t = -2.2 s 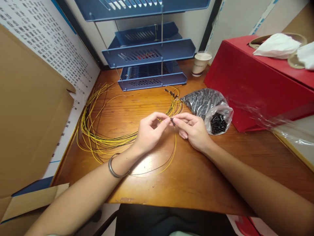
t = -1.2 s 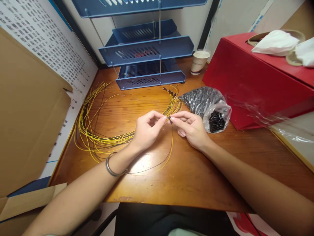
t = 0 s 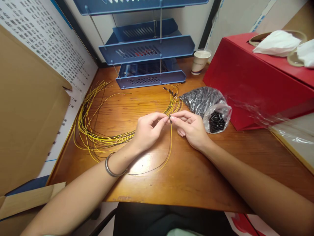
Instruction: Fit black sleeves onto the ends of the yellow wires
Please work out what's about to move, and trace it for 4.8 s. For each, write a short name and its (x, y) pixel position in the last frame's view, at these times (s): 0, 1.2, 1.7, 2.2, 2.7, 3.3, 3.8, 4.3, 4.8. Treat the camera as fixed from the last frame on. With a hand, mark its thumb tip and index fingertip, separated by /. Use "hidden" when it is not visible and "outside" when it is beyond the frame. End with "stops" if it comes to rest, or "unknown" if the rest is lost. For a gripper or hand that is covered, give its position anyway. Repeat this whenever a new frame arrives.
yellow and black wire pair: (157, 168) (145, 151) (143, 136) hidden hidden hidden hidden hidden hidden
small black sleeve: (170, 119) (180, 103) (170, 90) hidden hidden hidden hidden hidden hidden
left hand: (168, 119)/(170, 122) (142, 131)/(143, 133) (143, 126)/(144, 128) (150, 130)/(148, 130) (174, 137)/(172, 137) (172, 133)/(170, 133) (164, 126)/(165, 119) (155, 117)/(157, 117) (168, 123)/(168, 130)
right hand: (170, 119)/(171, 118) (176, 106)/(178, 103) (173, 90)/(172, 87) (165, 124)/(164, 121) (182, 122)/(181, 115) (179, 115)/(177, 114) (180, 113)/(178, 114) (184, 109)/(184, 102) (172, 111)/(175, 102)

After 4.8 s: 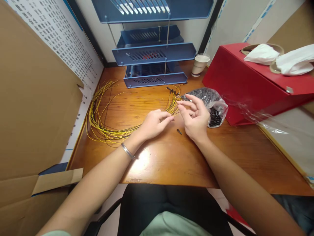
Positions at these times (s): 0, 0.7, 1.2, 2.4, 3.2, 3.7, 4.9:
yellow and black wire pair: (176, 114) (175, 110) (175, 113) (176, 113) (181, 109) (198, 104) (213, 116)
left hand: (172, 118)/(172, 124) (170, 116)/(167, 125) (171, 118)/(167, 125) (169, 118)/(163, 126) stops
right hand: (177, 107)/(179, 100) (181, 104)/(178, 105) (175, 107)/(175, 112) (178, 104)/(175, 108) (171, 117)/(171, 111) (183, 100)/(178, 109) (183, 100)/(182, 114)

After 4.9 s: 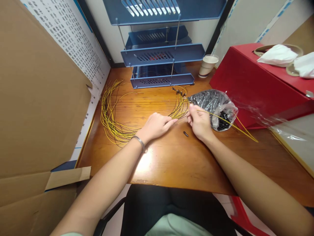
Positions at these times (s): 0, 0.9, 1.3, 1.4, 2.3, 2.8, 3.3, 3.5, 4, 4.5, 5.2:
yellow and black wire pair: (223, 119) (239, 143) (247, 157) (252, 161) (281, 175) (278, 169) (279, 168) (278, 167) (278, 167) (277, 172) (277, 173)
left hand: (177, 121)/(168, 129) (177, 121)/(168, 129) (177, 121)/(169, 129) (179, 120)/(170, 126) (167, 120)/(162, 121) (168, 121)/(162, 123) (168, 118)/(160, 122) (177, 125)/(174, 116) (165, 100)/(174, 104) (169, 102)/(178, 112) (174, 107)/(179, 116)
right hand: (191, 102)/(189, 117) (188, 104)/(187, 118) (178, 111)/(184, 125) (180, 111)/(185, 124) (216, 99)/(217, 113) (218, 100)/(221, 112) (214, 97)/(217, 114) (214, 98)/(217, 114) (212, 97)/(212, 116) (178, 116)/(181, 121) (188, 108)/(187, 111)

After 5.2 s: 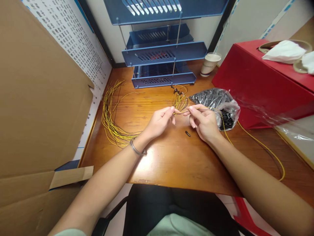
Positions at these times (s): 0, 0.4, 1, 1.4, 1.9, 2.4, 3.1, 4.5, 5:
left hand: (175, 106)/(180, 115) (178, 109)/(175, 122) (179, 114)/(177, 118) (179, 116)/(180, 118) (179, 115)/(178, 120) (179, 116)/(176, 120) (177, 112)/(176, 120) stops
right hand: (189, 107)/(189, 110) (180, 115)/(181, 116) (185, 111)/(186, 112) (184, 112)/(185, 113) (180, 115)/(182, 116) stops

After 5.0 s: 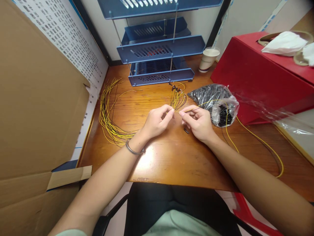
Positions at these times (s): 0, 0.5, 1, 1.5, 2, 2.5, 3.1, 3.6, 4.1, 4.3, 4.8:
left hand: (174, 111)/(173, 117) (176, 114)/(176, 116) (176, 113)/(172, 120) (175, 109)/(170, 122) (176, 111)/(171, 119) (177, 111)/(170, 120) (178, 110)/(167, 121) (170, 105)/(168, 118) (177, 111)/(171, 121) (176, 108)/(168, 123) (179, 114)/(173, 121)
right hand: (178, 113)/(181, 114) (177, 114)/(180, 115) (176, 115)/(179, 116) (174, 117)/(177, 118) (172, 117)/(178, 118) (174, 116)/(177, 118) (173, 117)/(178, 118) (177, 114)/(180, 116) (177, 115)/(179, 116) (177, 115)/(179, 116) (175, 116)/(178, 118)

